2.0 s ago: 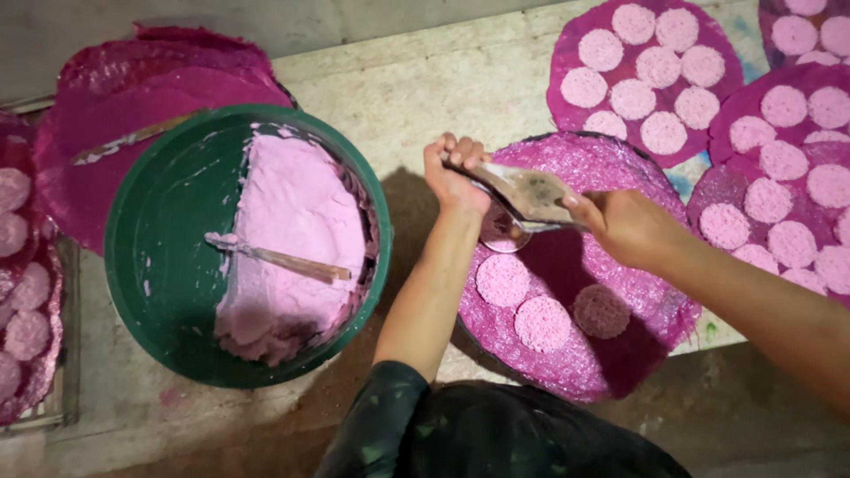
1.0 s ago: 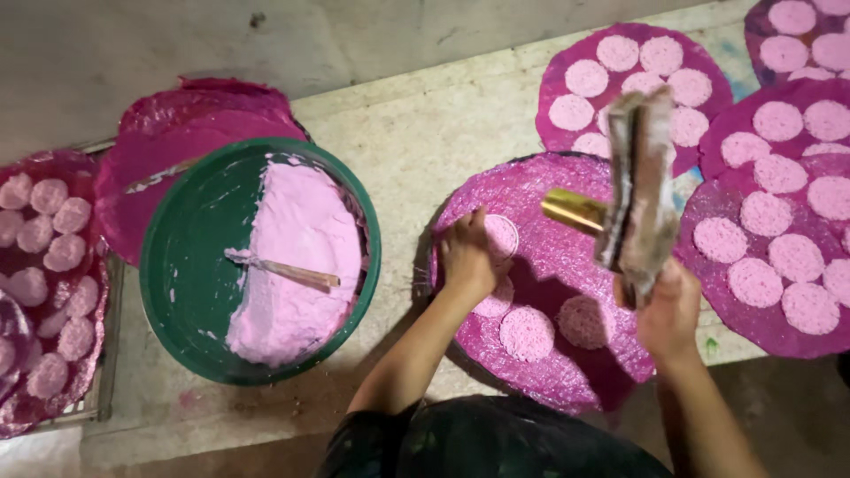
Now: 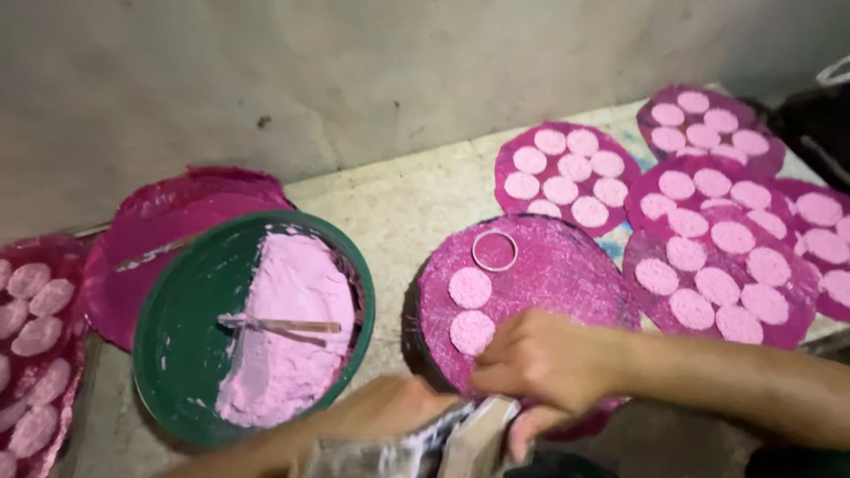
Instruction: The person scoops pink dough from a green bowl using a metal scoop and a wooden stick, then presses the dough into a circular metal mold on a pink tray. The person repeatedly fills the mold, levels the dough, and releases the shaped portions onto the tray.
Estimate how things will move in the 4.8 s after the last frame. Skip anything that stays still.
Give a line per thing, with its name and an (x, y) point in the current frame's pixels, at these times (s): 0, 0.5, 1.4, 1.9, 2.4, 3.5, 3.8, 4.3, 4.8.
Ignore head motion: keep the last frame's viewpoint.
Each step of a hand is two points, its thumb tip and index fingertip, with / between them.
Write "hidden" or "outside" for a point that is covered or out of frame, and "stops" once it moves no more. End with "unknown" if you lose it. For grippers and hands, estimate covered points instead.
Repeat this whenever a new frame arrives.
metal hand dough press: (445, 445) outside (89, 405) (76, 408) (67, 411) (107, 401) (137, 398) (147, 397) (120, 416)
wooden dough stick: (282, 325) (282, 325) (253, 308) (273, 374) (243, 341) (203, 365) (243, 325) (244, 345) (255, 373)
left hand: (447, 456)/(455, 441) outside/(235, 468) (123, 406)/(81, 392) (109, 400)/(67, 388) (120, 397)/(70, 348) (108, 390)/(126, 385) (139, 390)/(157, 380) (173, 409)/(184, 397) (117, 385)/(126, 366)
right hand: (524, 460)/(512, 390) outside/(340, 463) (252, 317)/(244, 309) (272, 385)/(243, 385) (201, 363)/(209, 358) (118, 412)/(109, 393) (152, 376)/(155, 375) (120, 429)/(106, 407) (132, 433)/(125, 413)

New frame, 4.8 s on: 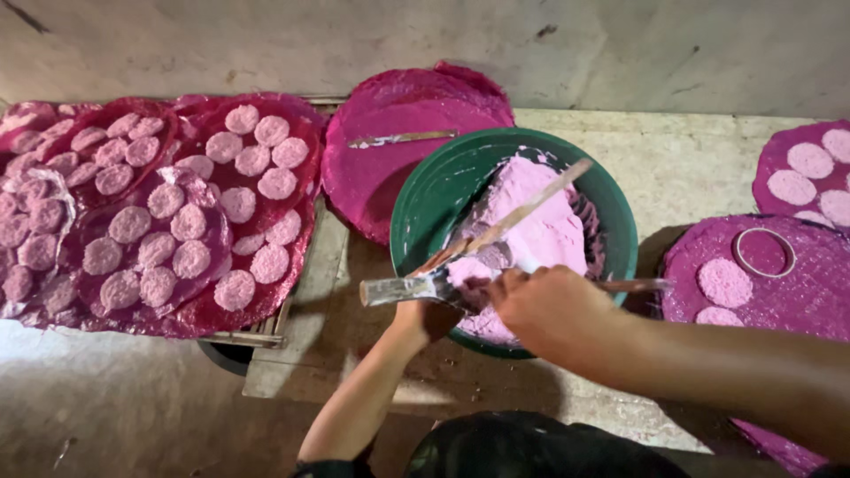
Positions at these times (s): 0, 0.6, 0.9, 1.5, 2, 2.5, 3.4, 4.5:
metal hand dough press: (449, 272) (430, 246) (416, 229) (411, 206) (583, 270) (802, 405) outside outside
wooden dough stick: (598, 285) (599, 272) (456, 229) (481, 263) (504, 259) (526, 254) stops
circular ring mold: (764, 252) (764, 252) (764, 252) (764, 252) (764, 252) (764, 252) (764, 252) (754, 317)
round pink tray: (773, 321) (773, 321) (773, 321) (773, 321) (773, 321) (773, 321) (763, 332) outside
left hand: (457, 244)/(460, 230) (447, 251)/(436, 224) (430, 225)/(404, 197) (430, 215)/(417, 177) (564, 310)/(576, 292) (738, 344)/(751, 352) (704, 214)/(700, 213) (746, 349)/(754, 278)
right hand: (532, 297)/(515, 276) (558, 294)/(540, 260) (498, 265)/(477, 225) (508, 294)/(498, 265) (729, 233)/(648, 175) outside outside outside

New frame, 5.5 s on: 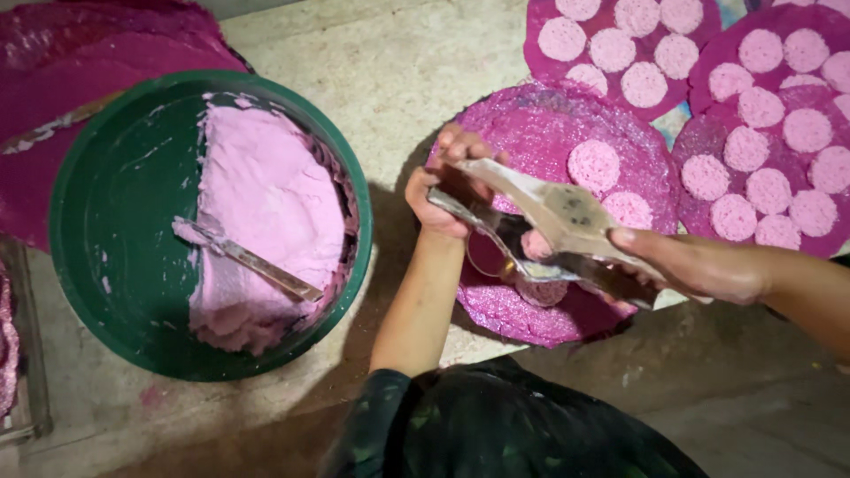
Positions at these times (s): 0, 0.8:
metal hand dough press: (547, 228) (523, 211)
left hand: (433, 175)/(444, 146) (407, 148)/(430, 143)
right hand: (616, 234)/(610, 285) (569, 233)/(590, 269)

